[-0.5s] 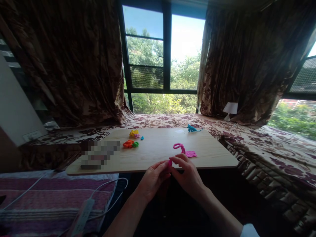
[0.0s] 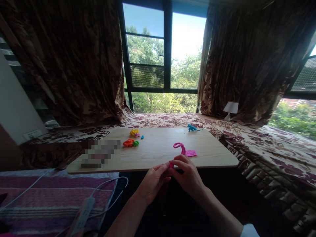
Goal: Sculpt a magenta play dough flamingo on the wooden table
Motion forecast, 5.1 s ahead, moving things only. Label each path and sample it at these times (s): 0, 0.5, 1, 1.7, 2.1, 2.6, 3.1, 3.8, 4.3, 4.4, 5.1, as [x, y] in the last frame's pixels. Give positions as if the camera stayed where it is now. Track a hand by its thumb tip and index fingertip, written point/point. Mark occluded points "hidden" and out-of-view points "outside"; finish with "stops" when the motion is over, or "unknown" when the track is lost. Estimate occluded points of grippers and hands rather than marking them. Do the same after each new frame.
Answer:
small magenta dough ball: [171, 165] [171, 167] [145, 150] [145, 153] stops
magenta dough flamingo body: [186, 152] [186, 152] [186, 152] [186, 152] [186, 152] [186, 152] [186, 152] [186, 152] [186, 152] [186, 151] [195, 143]
blue play dough piece: [142, 138] [142, 138] [142, 138] [142, 138] [148, 142] [155, 149] [155, 158] [151, 156] [162, 159] stops
left hand: [168, 165]/[172, 165] [167, 166]/[172, 166] [147, 151]/[146, 149] [141, 137]/[141, 138] [145, 139]/[146, 138] [153, 148]/[155, 147] [154, 155]/[157, 155] [151, 155]/[152, 154] [159, 161]/[160, 158] stops
right hand: [172, 169]/[169, 163] [171, 170]/[168, 163] [176, 168]/[172, 159] [170, 174]/[163, 170] [170, 176]/[162, 174] [167, 160]/[164, 150] [159, 158]/[156, 155] [154, 157]/[152, 155] [188, 156]/[187, 146] [188, 156]/[186, 148] [195, 146]/[196, 143]

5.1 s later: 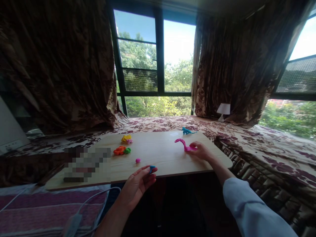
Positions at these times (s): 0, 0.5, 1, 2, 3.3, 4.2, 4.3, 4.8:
blue play dough piece: [152, 169] [157, 163] [161, 157] hidden hidden hidden hidden hidden
left hand: [151, 171]/[152, 167] [156, 164]/[157, 159] [159, 157]/[163, 156] [126, 173]/[124, 166] stops
right hand: [189, 151]/[190, 147] [189, 152]/[187, 149] [165, 159]/[161, 157] [165, 175]/[159, 170] [169, 172]/[168, 162] [159, 172]/[159, 163] [154, 167]/[154, 159] [171, 168]/[169, 160]

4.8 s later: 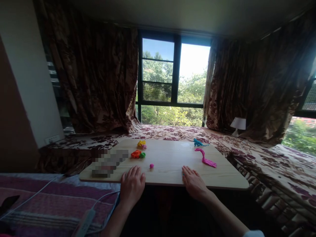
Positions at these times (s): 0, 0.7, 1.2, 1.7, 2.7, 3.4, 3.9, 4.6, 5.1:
right hand: [184, 176]/[182, 168] [173, 179]/[172, 170] [170, 170]/[172, 163] [170, 163]/[174, 158] [169, 176]/[169, 168] [170, 165]/[171, 159] [168, 175]/[168, 166] [168, 167]/[170, 160] [167, 179]/[167, 168]

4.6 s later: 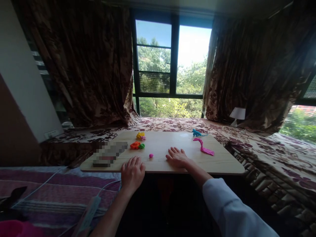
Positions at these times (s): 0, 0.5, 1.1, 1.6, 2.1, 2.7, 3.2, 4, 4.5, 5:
left hand: [144, 164]/[143, 158] [144, 164]/[142, 158] [145, 164]/[143, 158] [167, 155]/[168, 151] [172, 154]/[173, 151] [173, 153]/[174, 154] [171, 154]/[174, 154] [173, 153]/[174, 156] [171, 154]/[173, 152] [172, 153]/[173, 153]
right hand: [167, 157]/[169, 150] [165, 167]/[165, 157] [165, 166]/[165, 157] [185, 154]/[184, 152] [179, 154]/[176, 153] [176, 155]/[172, 153] [180, 153]/[177, 150] [176, 154]/[175, 154] [177, 155]/[174, 151] [179, 151]/[178, 151]

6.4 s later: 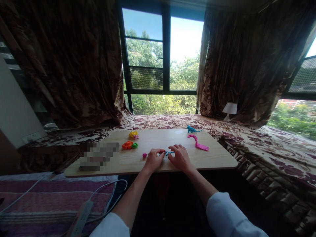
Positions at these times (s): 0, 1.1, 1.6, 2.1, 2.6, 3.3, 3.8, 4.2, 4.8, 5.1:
right hand: [170, 154]/[168, 150] [169, 154]/[166, 152] [174, 153]/[173, 152] [170, 154]/[167, 154] [174, 154]/[172, 153] [170, 154]/[168, 154] [172, 154]/[171, 154] [169, 155]/[167, 155] [176, 152]/[174, 151] [187, 162]/[183, 159]

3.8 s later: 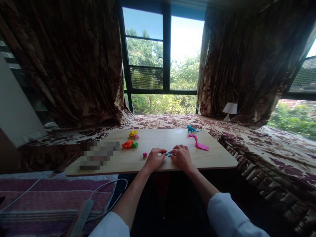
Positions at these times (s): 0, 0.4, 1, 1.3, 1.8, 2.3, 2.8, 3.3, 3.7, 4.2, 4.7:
left hand: [166, 154]/[168, 152] [167, 152]/[168, 156] [165, 153]/[167, 151] [164, 152]/[167, 152] [163, 152]/[166, 152] [163, 152]/[166, 152] [163, 152]/[167, 152] [163, 152]/[167, 153] [163, 152]/[166, 152] [165, 150]/[166, 150] [172, 151]/[173, 152]
right hand: [172, 154]/[171, 154] [169, 155]/[168, 154] [176, 152]/[174, 151] [187, 162]/[183, 158] [184, 177]/[183, 162] [189, 178]/[184, 162] [191, 180]/[184, 163] [194, 182]/[183, 164] [196, 161]/[184, 149] [184, 151]/[178, 147] [182, 153]/[180, 153]

